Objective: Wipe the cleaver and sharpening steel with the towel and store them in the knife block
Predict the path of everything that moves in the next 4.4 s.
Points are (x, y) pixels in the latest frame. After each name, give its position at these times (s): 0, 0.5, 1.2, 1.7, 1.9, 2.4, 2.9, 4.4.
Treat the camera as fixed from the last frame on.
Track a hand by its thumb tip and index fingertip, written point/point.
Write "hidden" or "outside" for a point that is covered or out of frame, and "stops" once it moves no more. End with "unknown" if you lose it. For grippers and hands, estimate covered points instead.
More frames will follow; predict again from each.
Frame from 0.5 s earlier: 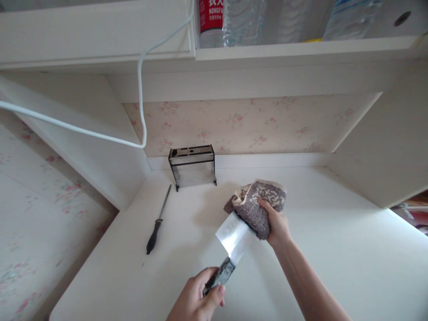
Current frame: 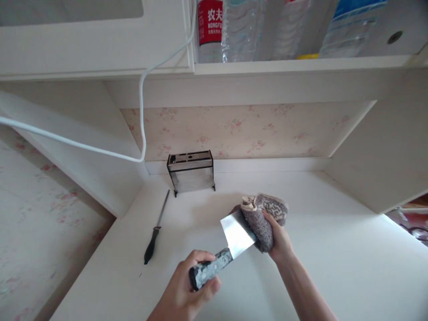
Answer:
cleaver with mottled handle: (230, 240) (226, 224) (187, 213) (174, 206) (170, 208) (165, 218) (163, 227) (235, 145)
brown and cream patterned towel: (255, 214) (255, 216) (258, 244) (248, 265) stops
metal knife block with black trim: (191, 172) (191, 172) (191, 172) (191, 172) (191, 172) (191, 172) (191, 172) (219, 189)

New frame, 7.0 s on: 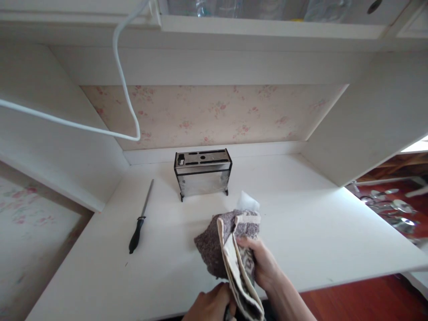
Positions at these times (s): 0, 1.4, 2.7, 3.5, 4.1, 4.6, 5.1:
cleaver with mottled handle: hidden (212, 246) (228, 201) (222, 267) (230, 260) (225, 244) (225, 235)
brown and cream patterned towel: (229, 250) (244, 251) (222, 252) (233, 219) (264, 205) (258, 232) (251, 264)
right hand: (238, 238)/(232, 233) (261, 238)/(233, 238) (226, 241)/(225, 228) (236, 208)/(236, 200) (270, 197)/(266, 194) unknown

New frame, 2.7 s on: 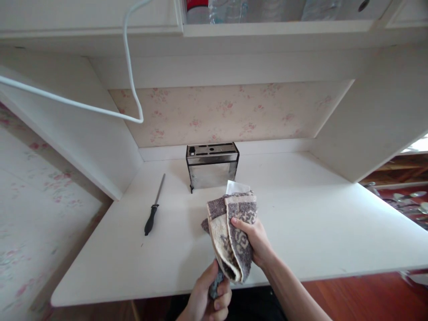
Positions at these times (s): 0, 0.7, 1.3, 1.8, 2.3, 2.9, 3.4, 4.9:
cleaver with mottled handle: (235, 188) (232, 248) (240, 240) (237, 222) (237, 218) (237, 232) (211, 220) (212, 220)
brown and cream patterned towel: (231, 232) (241, 202) (271, 191) (266, 215) (259, 244) (261, 206) (293, 207) (284, 230)
left hand: (214, 262)/(220, 291) (210, 274)/(229, 268) (219, 269)/(229, 261) (219, 272)/(218, 245) (219, 259)/(229, 240) (216, 267)/(222, 250) (206, 258)/(202, 246) (206, 252)/(205, 240)
right hand: (234, 220)/(233, 212) (244, 190)/(244, 187) (276, 182)/(273, 181) unknown

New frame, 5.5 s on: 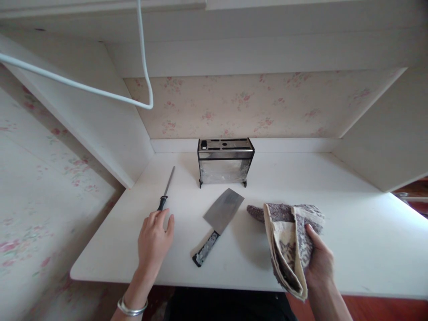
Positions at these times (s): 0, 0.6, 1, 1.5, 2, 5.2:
brown and cream patterned towel: (289, 239) (286, 245) (283, 248) (285, 248) (264, 249) hidden
black-handled sharpening steel: (165, 196) (165, 196) (164, 198) (160, 215) (230, 227) (260, 243)
left hand: (173, 217)/(168, 209) (169, 206)/(161, 202) (164, 208)/(159, 210) (159, 231)/(160, 236) (222, 245)/(224, 265) (250, 265)/(248, 263)
right hand: (298, 230)/(294, 224) (297, 234)/(291, 229) (291, 240)/(287, 233) (302, 239)/(300, 233) (294, 225)/(274, 222) unknown

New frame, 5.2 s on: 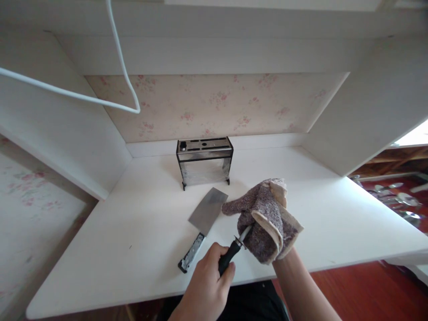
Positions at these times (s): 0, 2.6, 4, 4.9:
black-handled sharpening steel: (241, 239) (238, 237) (229, 256) (208, 236)
left hand: (232, 262)/(231, 260) (220, 253)/(224, 275) (228, 260)/(229, 275) unknown

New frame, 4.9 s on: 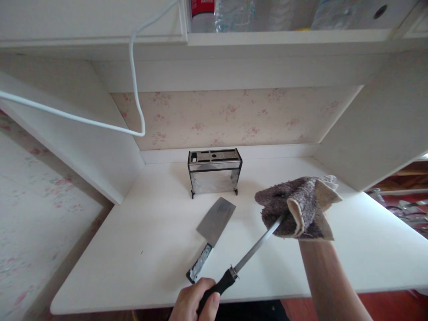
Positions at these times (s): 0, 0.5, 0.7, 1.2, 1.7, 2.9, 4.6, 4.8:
cleaver with mottled handle: (213, 230) (213, 230) (213, 230) (213, 230) (213, 230) (211, 228) hidden (244, 132)
brown and cream patterned towel: hidden (304, 215) (283, 222) (272, 227) (267, 224) stops
black-handled sharpening steel: (218, 250) (206, 237) (193, 224) (164, 244) (157, 249) (184, 233) stops

